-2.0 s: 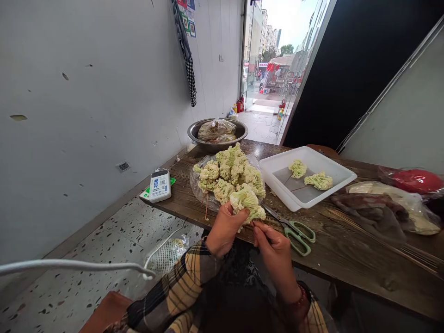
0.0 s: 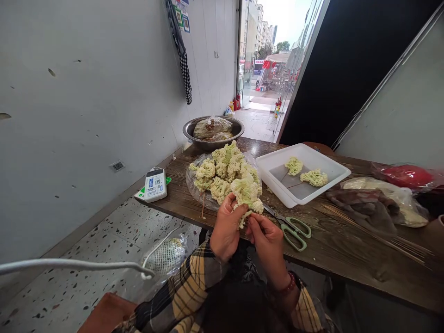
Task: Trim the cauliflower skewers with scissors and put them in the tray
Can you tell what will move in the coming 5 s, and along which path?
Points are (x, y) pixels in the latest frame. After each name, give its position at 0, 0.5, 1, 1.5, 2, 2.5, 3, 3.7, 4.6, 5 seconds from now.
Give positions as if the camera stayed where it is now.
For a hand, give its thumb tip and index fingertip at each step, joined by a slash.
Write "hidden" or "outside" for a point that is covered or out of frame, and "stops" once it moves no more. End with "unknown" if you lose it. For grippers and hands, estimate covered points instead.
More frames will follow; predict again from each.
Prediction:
cauliflower skewer: (246, 196) (249, 199) (249, 200) (248, 201) (241, 182) (235, 171) (235, 178) (237, 180) (245, 180) (245, 184)
left hand: (251, 204)/(244, 193) (257, 209)/(249, 195) (253, 203)/(251, 196) (255, 208)/(252, 208) (241, 181)/(238, 175) (233, 167)/(230, 162) (235, 172)/(232, 168) (236, 176)/(232, 172) (242, 177)/(237, 172) (234, 167)/(231, 169)
right hand: (250, 219)/(245, 220) (253, 220)/(252, 233) (254, 222)/(253, 236) (254, 224)/(254, 238) (245, 201)/(247, 213) (241, 188)/(245, 200) (243, 192)/(248, 205) (245, 194)/(250, 208) (249, 190)/(251, 203) (246, 192)/(250, 204)

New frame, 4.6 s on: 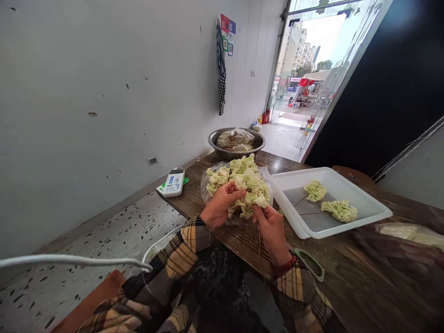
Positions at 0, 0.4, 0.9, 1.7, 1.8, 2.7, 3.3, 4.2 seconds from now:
left hand: (249, 191)/(247, 184) (243, 179)/(241, 180) (253, 194)/(251, 180) (252, 183)/(251, 179) (253, 183)/(251, 179) (254, 186)/(251, 180) (259, 184)/(253, 178) (251, 180)/(245, 183)

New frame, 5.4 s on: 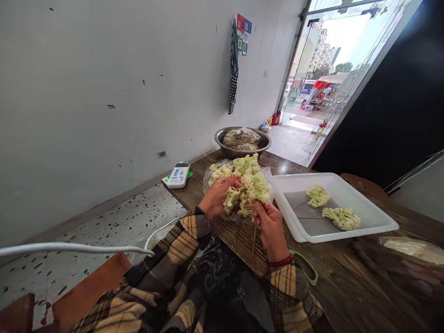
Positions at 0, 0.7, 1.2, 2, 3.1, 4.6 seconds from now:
cauliflower skewer: (255, 191) (267, 185) (270, 185) (268, 184) (277, 184) (290, 185)
small cauliflower floret: (232, 197) (252, 205) (249, 200) (256, 202) (254, 203) (264, 200)
left hand: (240, 175)/(241, 180) (260, 188)/(260, 197) (256, 206)/(256, 195) (256, 208)/(262, 201) (258, 209)/(260, 197) (271, 210)/(271, 198)
right hand: (254, 202)/(254, 207) (257, 203)/(260, 196) (263, 200)/(267, 196) (258, 202)/(262, 198) (267, 199)/(270, 196) (273, 198)/(275, 197)

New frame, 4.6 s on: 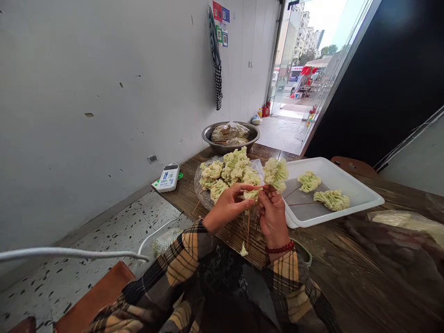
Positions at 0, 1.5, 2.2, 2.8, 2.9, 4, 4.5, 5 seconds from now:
cauliflower skewer: (275, 175) (248, 198) stops
small cauliflower floret: (251, 193) (225, 174) (226, 175) (228, 176) (230, 176) stops
left hand: (258, 202)/(258, 191) (226, 177)/(224, 173) (228, 177)/(226, 172) (231, 178)/(227, 175) (233, 179)/(228, 176) (232, 176)/(228, 176) (232, 174)/(230, 176) (233, 177)/(230, 180)
right hand: (259, 190)/(263, 188) (255, 210)/(258, 223) (256, 211)/(259, 223) (255, 210)/(259, 224) (255, 210)/(259, 223) (253, 211)/(258, 223) (255, 211)/(260, 224) (254, 212)/(259, 226)

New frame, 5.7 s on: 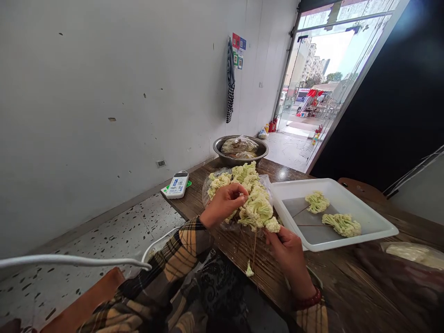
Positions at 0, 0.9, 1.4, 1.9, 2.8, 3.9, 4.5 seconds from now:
cauliflower skewer: (258, 212) (259, 210) (260, 211) (263, 208) (268, 204) (254, 205) (257, 211)
left hand: (249, 198)/(247, 199) (254, 194)/(250, 197) (257, 198)/(251, 201) (245, 186)/(246, 181) (259, 210)/(261, 203) (241, 205)/(244, 208) (248, 237)/(252, 243)
right hand: (265, 229)/(269, 245) (266, 227)/(268, 242) (269, 228)/(270, 242) (269, 222)/(267, 230) (271, 227)/(268, 225) (259, 236)/(257, 235) (257, 244)/(253, 246)

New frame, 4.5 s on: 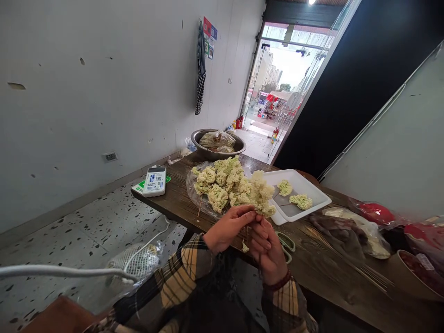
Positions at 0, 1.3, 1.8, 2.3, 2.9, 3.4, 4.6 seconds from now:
cauliflower skewer: (260, 194) (264, 191) (255, 188) (251, 189) (248, 198) (246, 200) (250, 217)
green-handled scissors: (285, 243) (285, 243) (285, 243) (285, 243) (274, 237) (296, 252) (287, 221)
left hand: (259, 213)/(259, 220) (255, 214)/(252, 218) (252, 215)/(250, 212) (241, 205)/(241, 205) (231, 203)/(231, 207) (222, 202)/(225, 202) (239, 197)/(234, 201)
right hand: (261, 221)/(257, 223) (260, 211)/(255, 215) (251, 210)/(246, 210) (256, 221)/(251, 214) (282, 245)/(277, 234) (302, 260)/(299, 243) (295, 232)/(283, 219)

